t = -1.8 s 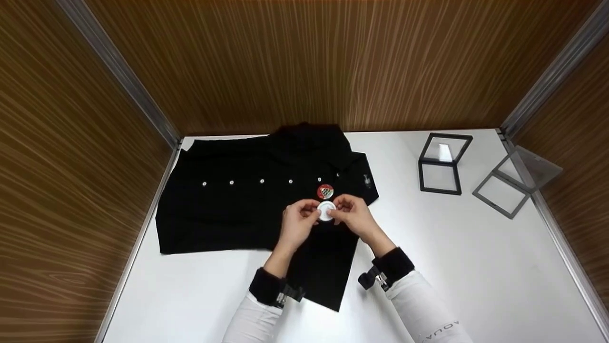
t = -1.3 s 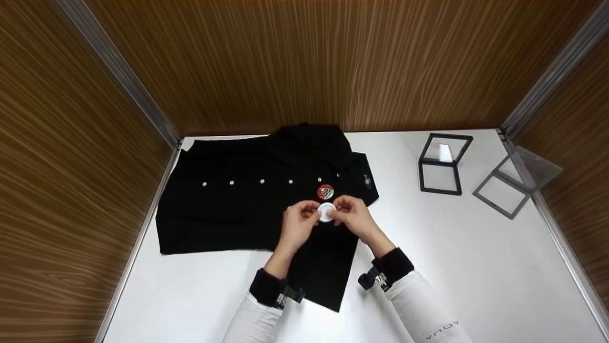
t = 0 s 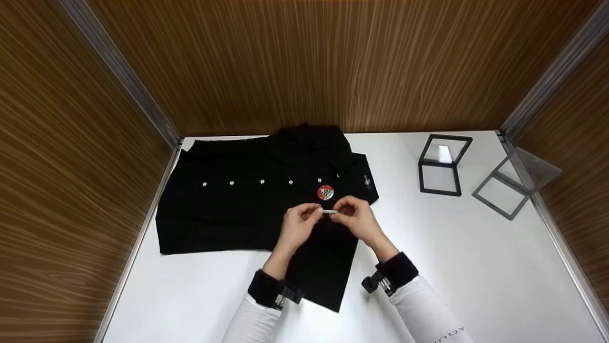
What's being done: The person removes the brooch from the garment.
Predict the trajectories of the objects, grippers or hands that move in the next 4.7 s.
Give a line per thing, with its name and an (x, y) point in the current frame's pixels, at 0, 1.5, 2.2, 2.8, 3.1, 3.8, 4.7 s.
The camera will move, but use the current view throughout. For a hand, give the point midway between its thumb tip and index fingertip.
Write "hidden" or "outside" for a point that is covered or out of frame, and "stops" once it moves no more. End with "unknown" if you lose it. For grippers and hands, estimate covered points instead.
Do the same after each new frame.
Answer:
green round brooch: (329, 212) (344, 216) (376, 202) (421, 183) (438, 182) stops
left hand: (326, 206) (338, 213) (320, 219) (319, 227) stops
right hand: (339, 211) (355, 209) (388, 200) (431, 183) (447, 183) (447, 181) (448, 177)

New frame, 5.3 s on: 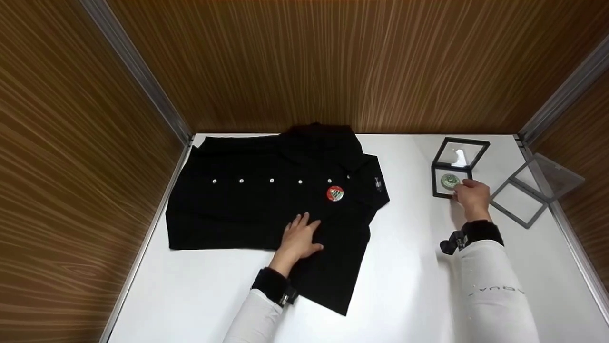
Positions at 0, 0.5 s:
right hand: (463, 181) (464, 156)

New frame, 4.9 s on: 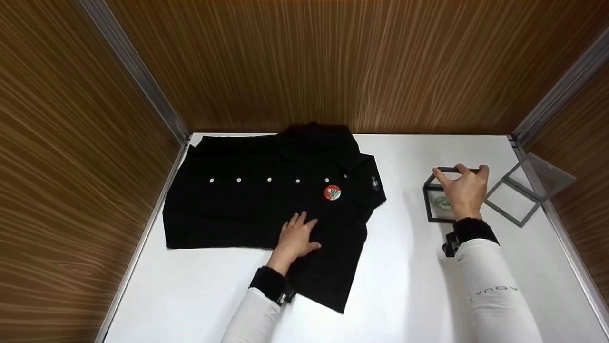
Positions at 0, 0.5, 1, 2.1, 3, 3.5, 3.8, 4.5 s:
right hand: (449, 167) (451, 169) (452, 182) (457, 199) (458, 199) (456, 197) (455, 192) (394, 199)

